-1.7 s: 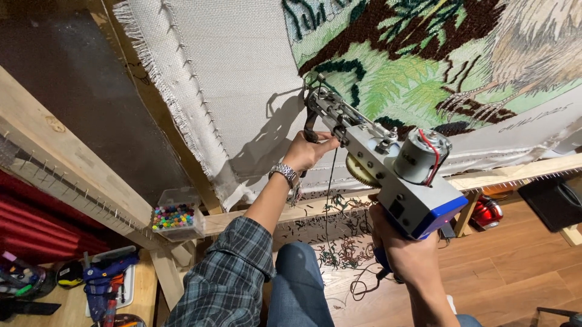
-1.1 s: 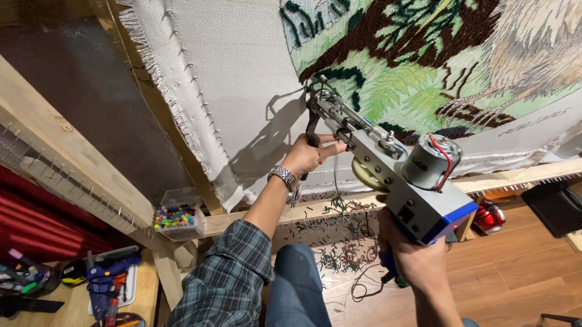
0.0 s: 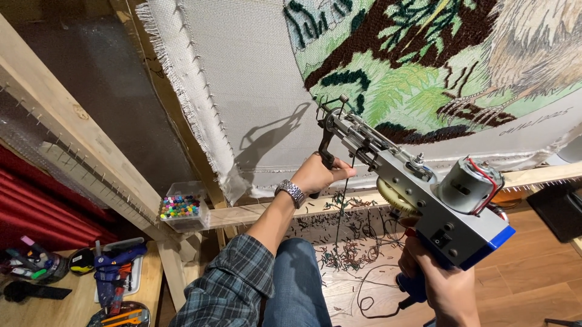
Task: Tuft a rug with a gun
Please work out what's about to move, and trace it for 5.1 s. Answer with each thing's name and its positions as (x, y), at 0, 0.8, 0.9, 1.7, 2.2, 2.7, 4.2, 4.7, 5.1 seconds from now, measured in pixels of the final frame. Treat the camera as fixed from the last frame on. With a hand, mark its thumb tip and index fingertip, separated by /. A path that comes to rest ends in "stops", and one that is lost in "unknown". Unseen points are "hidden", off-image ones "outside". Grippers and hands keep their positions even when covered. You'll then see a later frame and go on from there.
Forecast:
silver and blue tufting gun: (426, 196) (415, 181) (408, 175) (406, 169) (441, 197) (430, 191) (393, 159) (397, 157) (403, 161)
left hand: (357, 173)/(351, 176) (355, 164)/(351, 167) (354, 158)/(351, 154) (355, 143)/(351, 141) (372, 162)/(369, 158) (356, 175)/(348, 177) (343, 143)/(337, 135) stops
right hand: (408, 242)/(411, 239) (400, 223)/(401, 216) (392, 216)/(392, 207) (393, 210)/(396, 199) (419, 240)/(416, 224) (414, 235)/(407, 218) (382, 198)/(379, 193) (382, 197)/(378, 191) (387, 201)/(383, 193)

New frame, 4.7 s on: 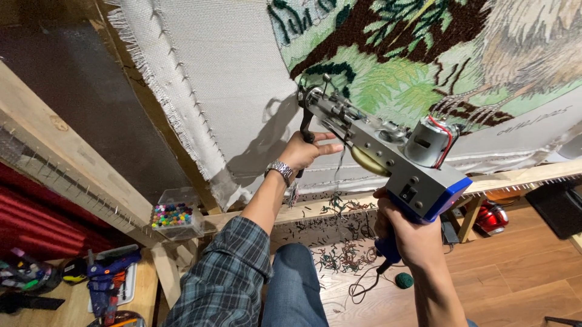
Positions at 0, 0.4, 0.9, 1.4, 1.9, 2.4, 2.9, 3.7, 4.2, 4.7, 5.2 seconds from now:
silver and blue tufting gun: (393, 162) (399, 167) (436, 193) (453, 205) (441, 200) (432, 194) (425, 191) (393, 176) (401, 175) (432, 192) (432, 197)
left hand: (341, 147)/(334, 137) (342, 147)/(336, 138) (361, 164)/(352, 149) (361, 164)/(369, 164) (355, 173)/(361, 172) (357, 180)/(344, 185) (355, 180)/(351, 181) (344, 155)/(333, 151) (349, 151)/(336, 147) (353, 164)/(356, 165) (356, 177)/(354, 179)
right hand: (378, 205)/(374, 199) (383, 210)/(379, 201) (419, 243)/(412, 224) (436, 254)/(444, 256) (427, 251)/(421, 231) (417, 244)/(412, 231) (411, 240)/(409, 233) (378, 218)/(374, 207) (386, 217)/(381, 210) (414, 240)/(416, 243) (416, 249)/(407, 226)

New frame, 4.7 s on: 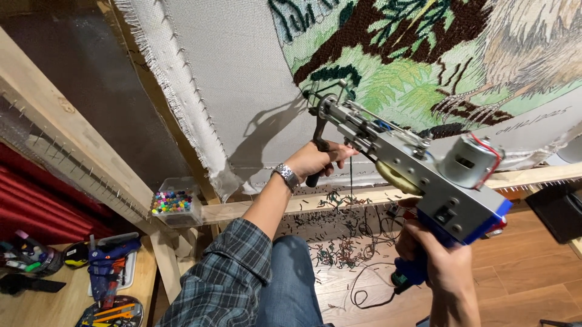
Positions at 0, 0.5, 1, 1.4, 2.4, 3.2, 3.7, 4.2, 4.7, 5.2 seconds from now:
silver and blue tufting gun: (427, 179) (427, 184) (419, 182) (402, 166) (409, 168) (425, 192) (419, 186) (394, 168) (399, 166) (420, 181)
left hand: (352, 152)/(355, 154) (355, 164)/(353, 168) (354, 159)/(350, 165) (350, 148)/(348, 151) (350, 144)/(346, 156) (357, 175)/(340, 184) (355, 171)/(351, 174) (347, 150)/(340, 149) (349, 145)/(347, 145) (351, 153)/(343, 144)
right hand: (408, 224)/(410, 227) (409, 231)/(401, 211) (403, 226)/(394, 209) (388, 206)/(385, 200) (393, 212)/(389, 193) (408, 238)/(400, 218) (402, 230)/(395, 211) (380, 209)/(376, 201) (385, 207)/(381, 200) (408, 230)/(408, 221)

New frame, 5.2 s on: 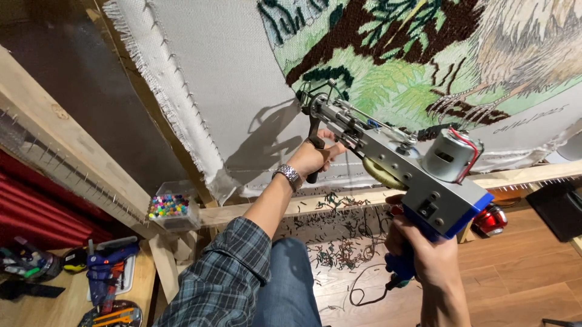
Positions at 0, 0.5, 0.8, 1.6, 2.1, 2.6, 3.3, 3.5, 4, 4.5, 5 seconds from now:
silver and blue tufting gun: (411, 174) (440, 196) (424, 190) (411, 181) (392, 165) (399, 166) (438, 195) (428, 193) (423, 188) (405, 175) (401, 169)
left hand: (344, 147)/(337, 140) (365, 163)/(366, 166) (354, 171)/(353, 175) (351, 165)/(344, 172) (342, 147)/(336, 147) (344, 144)/(335, 151) (364, 172)/(361, 176) (361, 175)/(355, 181) (358, 175)/(354, 176) (352, 156)/(345, 161) (338, 153)/(341, 150)
right hand: (398, 221)/(399, 212) (420, 243)/(419, 233) (409, 238)/(399, 218) (395, 227)/(386, 208) (376, 205)/(373, 201) (384, 209)/(382, 201) (421, 246)/(417, 232) (414, 241)/(403, 220) (409, 236)/(400, 218) (390, 218)/(390, 215) (385, 207)/(379, 203)

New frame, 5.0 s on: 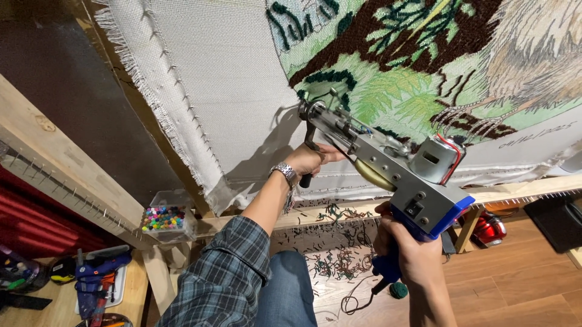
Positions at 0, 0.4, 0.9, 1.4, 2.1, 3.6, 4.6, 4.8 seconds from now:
silver and blue tufting gun: (400, 178) (411, 176) (449, 215) (445, 219) (435, 213) (422, 205) (402, 177) (405, 178)
left hand: (337, 160)/(340, 156) (349, 155)/(340, 147) (367, 175)/(365, 182) (362, 179)/(358, 184) (353, 187)/(356, 190) (355, 188)/(345, 187) (349, 157)/(337, 146) (351, 154)/(339, 147)
right hand: (384, 217)/(379, 212) (395, 219)/(389, 213) (428, 266)/(425, 255) (429, 268)/(417, 247) (419, 263)/(408, 245) (407, 253)/(398, 235) (388, 218)/(382, 211) (391, 220)/(385, 213)

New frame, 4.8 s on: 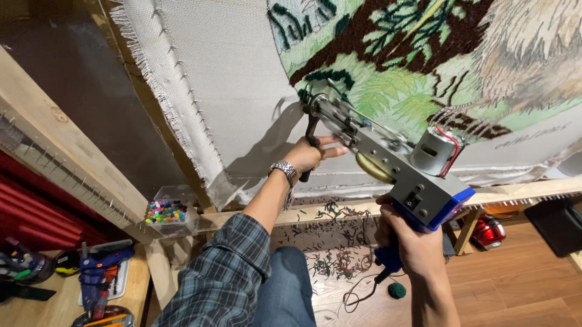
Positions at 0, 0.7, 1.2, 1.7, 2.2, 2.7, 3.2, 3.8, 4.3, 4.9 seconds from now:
silver and blue tufting gun: (399, 171) (443, 204) (422, 197) (413, 188) (395, 175) (405, 176) (443, 208) (426, 201) (420, 197) (395, 178)
left hand: (348, 148)/(337, 142) (357, 174)/(360, 178) (356, 180)/(328, 187) (357, 172)/(330, 179) (338, 161)/(343, 155) (350, 154)/(351, 148) (367, 178)/(364, 181) (358, 191)/(352, 190) (355, 186)/(352, 185) (348, 161)/(343, 160)
right hand: (385, 210)/(379, 204) (424, 255)/(419, 239) (406, 245)/(399, 230) (398, 233)/(398, 230) (379, 216)/(375, 213) (388, 217)/(394, 227) (420, 256)/(417, 246) (410, 250)/(402, 234) (403, 244)/(398, 231) (380, 219)/(373, 212)

